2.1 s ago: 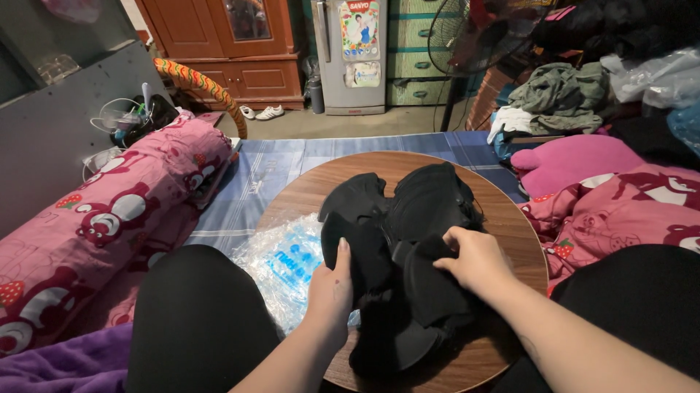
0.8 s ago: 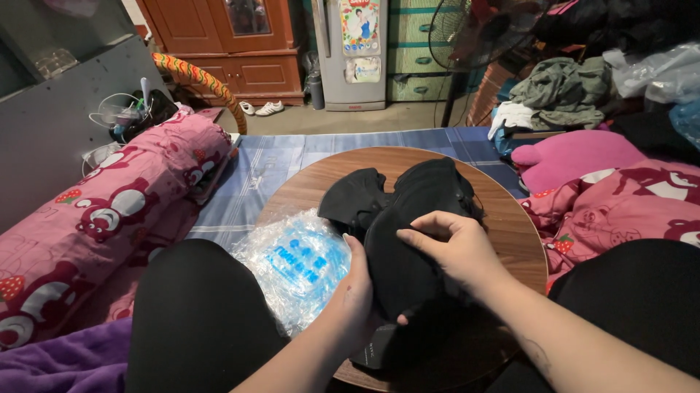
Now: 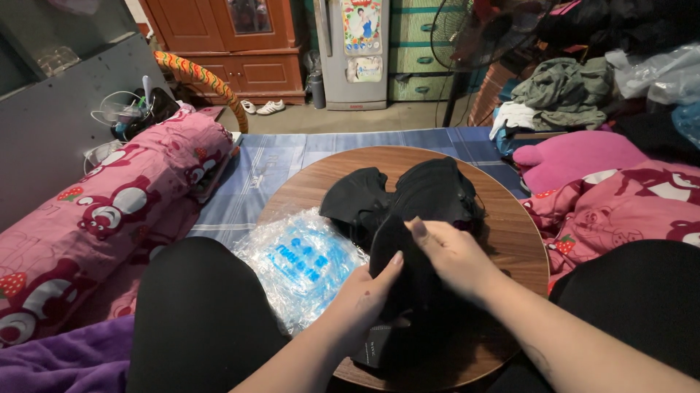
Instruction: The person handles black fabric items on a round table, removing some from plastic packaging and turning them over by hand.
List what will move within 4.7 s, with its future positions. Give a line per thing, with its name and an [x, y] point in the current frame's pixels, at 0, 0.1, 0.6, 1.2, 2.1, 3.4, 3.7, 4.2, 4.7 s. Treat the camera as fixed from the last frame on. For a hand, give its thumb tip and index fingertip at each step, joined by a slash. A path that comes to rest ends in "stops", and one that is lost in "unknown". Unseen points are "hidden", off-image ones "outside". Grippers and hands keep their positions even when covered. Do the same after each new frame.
stack of black fabric masks: [394, 265] [393, 266] [393, 273] [365, 250] [359, 249] [371, 262] [391, 266] [392, 264] [389, 255]
black fabric mask: hidden hidden hidden [436, 281] [434, 275] [400, 258] [400, 261] [399, 264] [395, 257]
left hand: [403, 253]/[409, 272] [403, 252]/[408, 276] [403, 259]/[405, 283] [358, 231]/[373, 260] [346, 231]/[357, 259] [345, 228]/[402, 241] [388, 237]/[413, 259] [396, 246]/[403, 267] [388, 240]/[398, 268]
right hand: [413, 226]/[402, 225] [411, 231]/[399, 230] [394, 249]/[382, 231] [416, 262]/[416, 243] [431, 272]/[440, 246] [407, 235]/[407, 227] [405, 238]/[405, 230] [403, 238]/[400, 224] [401, 266]/[400, 230]

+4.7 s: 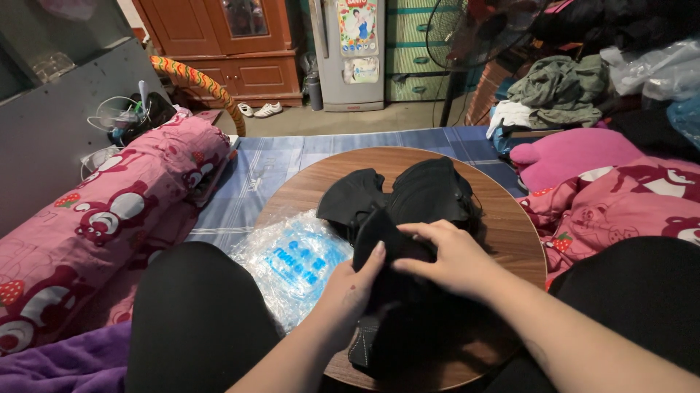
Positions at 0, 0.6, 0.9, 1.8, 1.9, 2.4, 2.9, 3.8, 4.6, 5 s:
stack of black fabric masks: [385, 257] [347, 244] [345, 244] [360, 254] [361, 254] [365, 261] [379, 266] [388, 266] [380, 254] [361, 245]
black fabric mask: hidden [419, 274] [423, 275] [430, 248] [426, 247] [398, 257] [396, 261] [395, 267] [384, 254] hidden
left hand: [384, 242]/[394, 269] [331, 230]/[347, 246] [331, 230]/[340, 256] [350, 235]/[365, 265] [353, 234]/[369, 264] [346, 228]/[402, 244] [367, 231]/[402, 261] [399, 263]/[402, 276] [372, 238]/[379, 267] [345, 230]/[355, 264]
right hand: [398, 266]/[397, 231] [412, 287]/[419, 237] [421, 283]/[429, 240] [437, 209]/[442, 203] [432, 211]/[436, 202] [400, 238]/[400, 228] [399, 241]/[400, 231] [397, 250]/[387, 212] [406, 269]/[401, 221] [408, 271]/[418, 228]

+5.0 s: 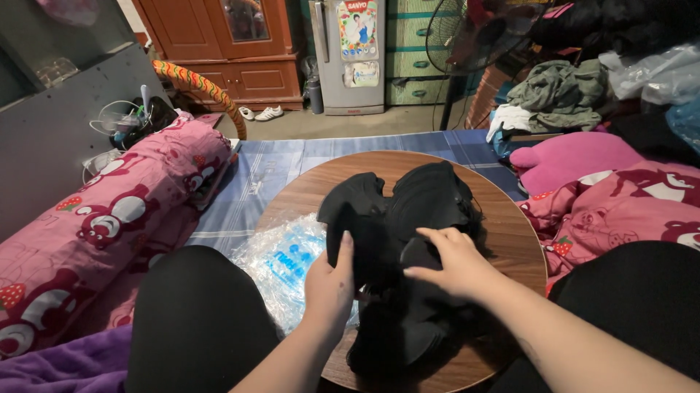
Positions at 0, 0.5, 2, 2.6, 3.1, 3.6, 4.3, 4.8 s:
stack of black fabric masks: [362, 249] [352, 248] [369, 267] [386, 272] [388, 269] [375, 255] [350, 246] [352, 248]
black fabric mask: [429, 279] [427, 276] [402, 260] [397, 266] [396, 270] [381, 255] hidden hidden
black fabric mask: hidden hidden hidden hidden hidden hidden [427, 274] [426, 256]
left hand: [347, 234]/[357, 267] [338, 236]/[354, 254] [351, 235]/[402, 255] [391, 250]/[396, 271] [389, 249]/[398, 271] [367, 240]/[382, 251] [336, 237]/[349, 250] [340, 239]/[355, 255]
right hand: [409, 274]/[419, 232] [423, 269]/[433, 243] [401, 236]/[412, 241] [398, 241]/[409, 244] [394, 246]/[394, 235] [405, 267]/[403, 229] [423, 284]/[432, 236] [425, 241]/[435, 234]

